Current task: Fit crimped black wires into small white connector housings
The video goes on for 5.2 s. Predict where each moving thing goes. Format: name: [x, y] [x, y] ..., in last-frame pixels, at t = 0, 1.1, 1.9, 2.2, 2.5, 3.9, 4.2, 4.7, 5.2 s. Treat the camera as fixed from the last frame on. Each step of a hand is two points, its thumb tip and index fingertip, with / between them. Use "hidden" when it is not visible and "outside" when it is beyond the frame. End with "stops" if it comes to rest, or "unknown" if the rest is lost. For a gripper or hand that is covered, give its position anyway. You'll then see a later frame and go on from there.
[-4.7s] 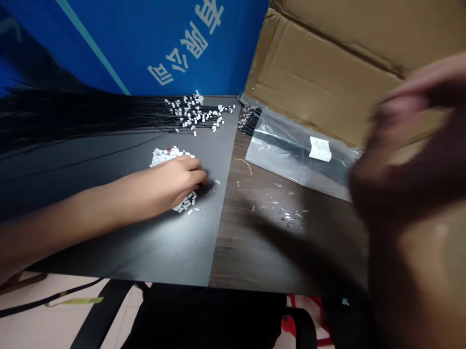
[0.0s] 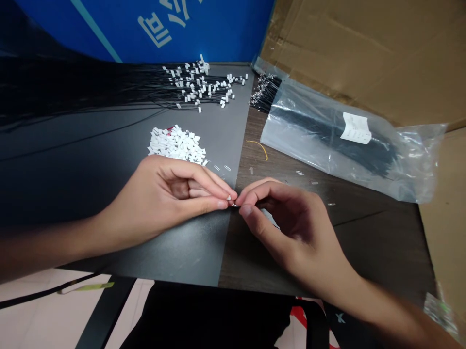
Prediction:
black crimped wire: [338, 225] [331, 226] [331, 226] [331, 226] [330, 225] stops
small white connector housing: [229, 199] [228, 208] [229, 211] stops
left hand: [239, 208]/[227, 207] [241, 213]/[227, 223] [254, 216]/[229, 227] [240, 213]/[227, 227] [233, 212]/[225, 229] [233, 212]/[235, 233] [231, 215]/[231, 237] [233, 214]/[229, 235] [232, 214]/[233, 236]
right hand: [234, 207]/[239, 217] [227, 224]/[239, 229] [212, 229]/[239, 230] [221, 232]/[241, 230] [222, 237]/[240, 228] [228, 229]/[239, 229] [227, 231]/[240, 230] [223, 229]/[240, 229] [213, 227]/[238, 226]

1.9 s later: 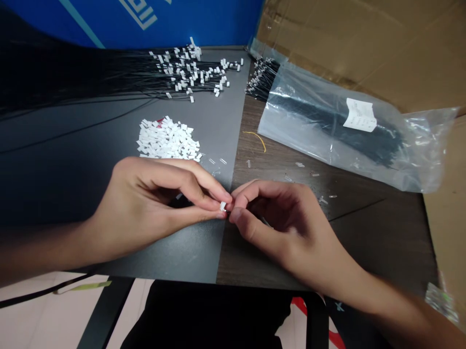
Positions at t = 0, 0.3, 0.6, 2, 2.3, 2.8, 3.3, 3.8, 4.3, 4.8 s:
left hand: [249, 212]/[223, 224] [235, 209]/[221, 224] [228, 208]/[219, 226] [227, 207]/[230, 230] [225, 211]/[226, 234] [227, 210]/[223, 233] [227, 210]/[227, 233] [228, 208]/[229, 231] [229, 212]/[225, 227] [227, 204]/[229, 216]
right hand: [204, 227]/[233, 226] [215, 229]/[236, 227] [217, 234]/[235, 224] [223, 226]/[234, 225] [222, 228]/[235, 227] [217, 226]/[236, 226] [206, 225]/[233, 223] [208, 223]/[236, 226] [206, 223]/[230, 224] [211, 216]/[229, 217]

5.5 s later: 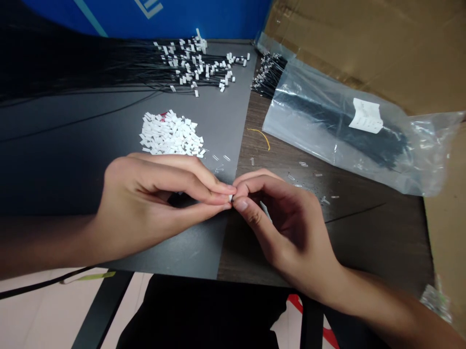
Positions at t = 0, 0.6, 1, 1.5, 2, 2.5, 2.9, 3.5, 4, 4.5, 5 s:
black crimped wire: [329, 222] [338, 223] [341, 226] [338, 226] [343, 225] [175, 153] [63, 157] [40, 65] hidden hidden hidden
small white connector housing: [230, 198] [229, 199] [228, 198] [228, 200] [230, 196] outside outside hidden hidden hidden hidden
black crimped wire: hidden hidden hidden hidden hidden hidden hidden hidden [295, 22] [305, 75] [318, 150]
left hand: [236, 203]/[235, 212] [238, 204]/[231, 212] [237, 204]/[228, 215] [244, 211]/[231, 216] [241, 205]/[226, 209] [104, 5]/[79, 17] outside [151, 55]/[158, 62] [201, 161]/[201, 169] [199, 162]/[199, 175] [204, 165]/[207, 172]
right hand: [218, 210]/[231, 213] [221, 208]/[229, 216] [212, 210]/[228, 214] [207, 211]/[223, 214] [212, 208]/[229, 214] [210, 255]/[195, 230] [242, 183]/[229, 178] [255, 96]/[260, 96] outside unknown

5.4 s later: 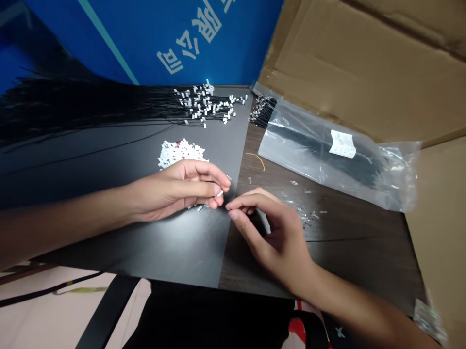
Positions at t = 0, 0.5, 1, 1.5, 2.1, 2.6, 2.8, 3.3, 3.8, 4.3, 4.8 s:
small white connector housing: [220, 193] [226, 202] [230, 205] [231, 212] [231, 215] [231, 216] [231, 217] [232, 222] [232, 222] [231, 215] [234, 217]
left hand: [232, 206]/[227, 192] [236, 213]/[233, 203] [234, 218]/[228, 210] [242, 219]/[231, 220] [229, 217]/[228, 219] [232, 216]/[226, 222] [234, 219]/[227, 225] [234, 223]/[230, 232] [232, 224]/[234, 236] [229, 215]/[232, 224] [232, 221]/[241, 226]
right hand: [229, 212]/[223, 217] [220, 220]/[234, 209] [218, 228]/[235, 214] [217, 242]/[235, 218] [215, 242]/[237, 223] [215, 241]/[237, 225] [215, 244]/[239, 226] [214, 245]/[248, 228] [212, 246]/[253, 230] [215, 235]/[232, 216] [214, 235]/[236, 233]

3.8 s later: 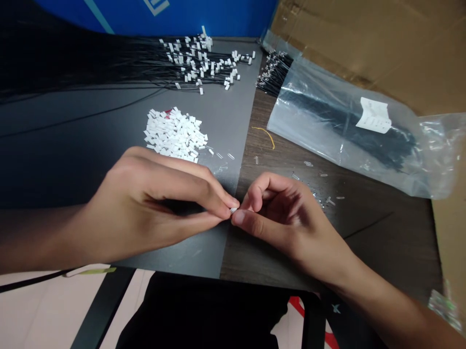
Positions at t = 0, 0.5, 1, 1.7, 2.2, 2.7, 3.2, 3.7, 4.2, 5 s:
black crimped wire: [348, 237] [351, 241] [354, 245] [352, 249] [348, 248] [369, 262] [214, 113] [39, 168] [39, 50] hidden
small white connector housing: [234, 209] [233, 201] [237, 203] [235, 205] [235, 207] [236, 197] outside outside hidden hidden
left hand: [234, 212]/[236, 226] [230, 200]/[233, 212] [234, 208]/[246, 215] [246, 278]/[251, 223] [235, 209]/[239, 223] [232, 197]/[231, 214] outside outside [160, 26]/[159, 56] [211, 152]/[213, 165]
right hand: [207, 241]/[260, 219] [212, 225]/[233, 201] [210, 227]/[239, 224] [214, 232]/[238, 223] [214, 228]/[236, 224] [214, 221]/[229, 214] [242, 190]/[235, 202] [269, 90]/[261, 93] [274, 79]/[266, 85] [270, 80]/[262, 86]

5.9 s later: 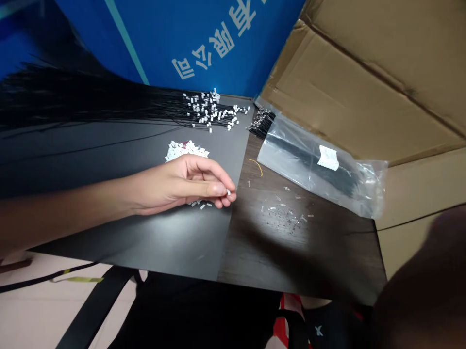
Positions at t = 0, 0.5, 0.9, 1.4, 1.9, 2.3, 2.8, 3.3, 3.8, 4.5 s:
black crimped wire: hidden [273, 230] [271, 232] [237, 212] [274, 230] [273, 230] [271, 235] [272, 234] [271, 233] [240, 216]
small white connector housing: [228, 193] [229, 196] [232, 204] [232, 209] [231, 213] [231, 213] hidden hidden hidden [235, 212]
left hand: [240, 209]/[232, 195] [234, 212]/[235, 197] [233, 218]/[239, 209] [235, 227]/[227, 225] [235, 225]/[236, 220] [234, 223]/[234, 219] [234, 219]/[236, 218] [235, 218]/[233, 217] [236, 220]/[237, 216] [236, 220]/[244, 209]

